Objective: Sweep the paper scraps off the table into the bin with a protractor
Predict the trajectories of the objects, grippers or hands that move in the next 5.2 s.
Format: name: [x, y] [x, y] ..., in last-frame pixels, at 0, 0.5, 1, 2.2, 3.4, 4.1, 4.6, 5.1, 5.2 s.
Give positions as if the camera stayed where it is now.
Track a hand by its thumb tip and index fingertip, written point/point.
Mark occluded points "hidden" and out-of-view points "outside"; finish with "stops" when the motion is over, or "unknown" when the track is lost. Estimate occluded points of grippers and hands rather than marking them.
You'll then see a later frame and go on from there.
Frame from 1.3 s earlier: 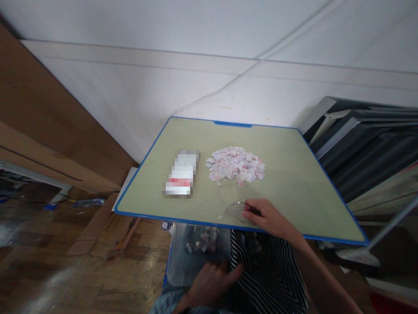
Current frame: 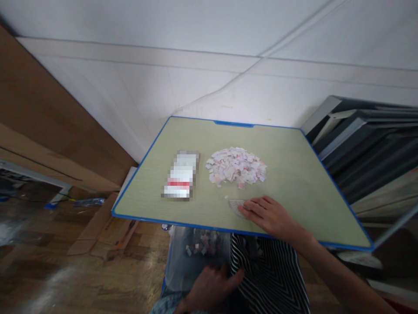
clear plastic protractor: [240, 207] [239, 201] [237, 202] [236, 185] [242, 186] [245, 184] [243, 189] [233, 186] [235, 183]
right hand: [251, 212]/[240, 209] [249, 205]/[239, 202] [246, 207]/[237, 203] [243, 190]/[234, 186] [246, 184]/[240, 180] [247, 181]/[241, 178] [240, 181]/[236, 177] [238, 183]/[232, 179] [239, 183]/[233, 178]

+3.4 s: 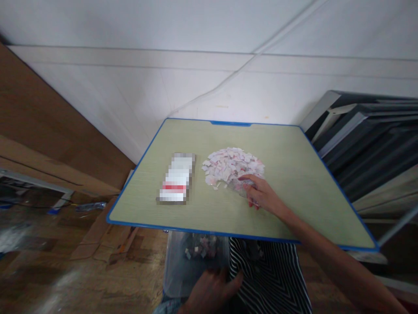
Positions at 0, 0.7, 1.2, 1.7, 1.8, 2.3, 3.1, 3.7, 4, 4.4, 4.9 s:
clear plastic protractor: [240, 188] [242, 186] [241, 191] [231, 187] [232, 185] [225, 187] [226, 192] [231, 192] [264, 217] [274, 226] [272, 223]
right hand: [243, 185]/[238, 181] [244, 183]/[239, 179] [237, 183]/[233, 178] [235, 185]/[229, 180] [235, 185]/[230, 179] [231, 186]/[225, 182] [230, 193]/[224, 187] [235, 190]/[228, 185] [262, 211]/[255, 211] [273, 221]/[266, 220] [272, 221]/[266, 218]

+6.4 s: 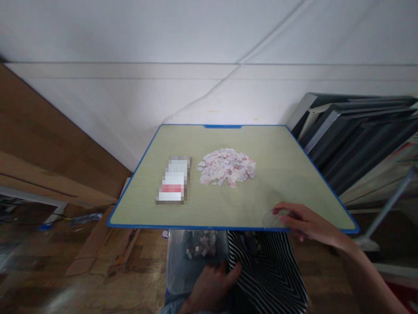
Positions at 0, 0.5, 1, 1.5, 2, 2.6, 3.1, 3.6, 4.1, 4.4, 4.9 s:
clear plastic protractor: [276, 219] [280, 211] [304, 228] [243, 210] [221, 219] [245, 187] [245, 193] [247, 197] [250, 199] [262, 209] [267, 221]
pink paper scrap: hidden hidden [232, 184] [232, 184] [232, 184] [232, 184] [223, 197] stops
white paper scrap: hidden hidden hidden hidden hidden hidden [228, 195] [232, 199] [235, 201] [247, 213] [250, 226]
right hand: [278, 216]/[272, 214] [285, 212]/[283, 216] [295, 231]/[292, 236] [247, 210]/[249, 216] [226, 220]/[226, 223] [249, 193]/[247, 195] [250, 196]/[249, 201] [250, 197]/[251, 201] [256, 201]/[255, 205] [265, 208]/[266, 213] [273, 219]/[271, 225]

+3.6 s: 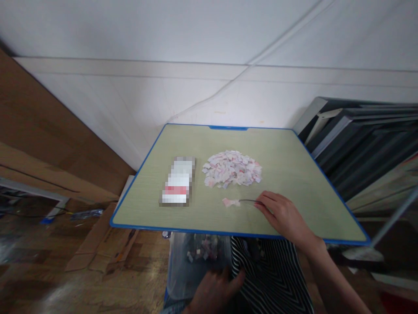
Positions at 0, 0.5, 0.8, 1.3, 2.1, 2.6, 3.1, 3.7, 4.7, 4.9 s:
clear plastic protractor: [253, 201] [256, 204] [268, 215] [273, 228] [268, 215] [248, 201] [243, 208] [248, 207] [244, 201] [243, 199]
white paper scrap: [236, 203] [240, 205] [252, 219] [255, 232] hidden hidden hidden hidden hidden hidden
white paper scrap: hidden [232, 202] [232, 202] [232, 202] [232, 202] [232, 202] [228, 212] [234, 210] [244, 208] [244, 208]
right hand: [256, 201]/[256, 206] [262, 206]/[260, 210] [271, 214]/[272, 220] [280, 227]/[277, 232] [278, 222]/[274, 224] [255, 204]/[255, 208] [249, 210]/[250, 213] [253, 203]/[255, 207] [249, 202]/[251, 207] [248, 201]/[249, 205]

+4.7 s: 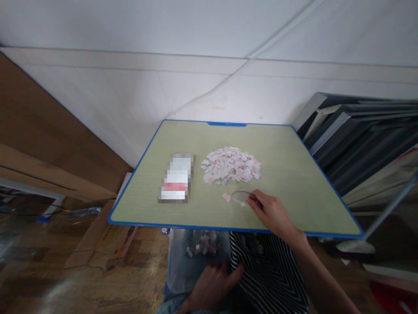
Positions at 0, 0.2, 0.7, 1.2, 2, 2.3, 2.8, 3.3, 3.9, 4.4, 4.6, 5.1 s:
clear plastic protractor: [243, 197] [242, 195] [245, 198] [246, 197] [241, 195] [238, 195] [244, 198] [248, 198] [250, 196] [253, 204] [252, 204] [247, 201]
pink paper scrap: [227, 198] [227, 198] [227, 199] [226, 199] [226, 200] [226, 200] [230, 200] [234, 200] [237, 202] [236, 203] [236, 203] [230, 202]
right hand: [248, 198]/[250, 203] [247, 197]/[248, 201] [249, 198]/[251, 203] [252, 200]/[254, 204] [245, 196]/[249, 201] [241, 195]/[246, 199] [249, 196]/[253, 200] [253, 200]/[256, 204] [255, 198]/[259, 203] [258, 205]/[262, 212] [256, 206]/[260, 212] [253, 198]/[256, 204]

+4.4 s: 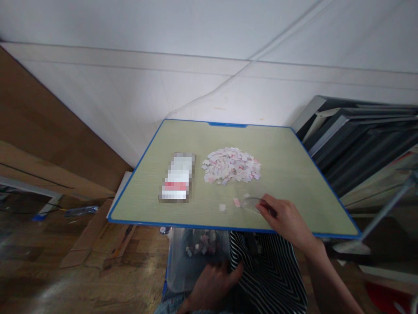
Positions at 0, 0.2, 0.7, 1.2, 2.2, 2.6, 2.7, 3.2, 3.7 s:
clear plastic protractor: [253, 204] [252, 204] [247, 201] [252, 194] [252, 193] [253, 193] [252, 193] [251, 192] [250, 187]
pink paper scrap: [236, 202] [236, 202] [230, 202] [237, 195] [236, 197] [236, 195] [236, 193] [229, 190] [229, 190]
right hand: [258, 205]/[263, 212] [256, 206]/[260, 212] [253, 198]/[256, 204] [256, 198]/[259, 204] [256, 195]/[259, 198] [257, 194]/[260, 198] [255, 196]/[258, 200] [256, 194]/[257, 198] [253, 192]/[254, 195]

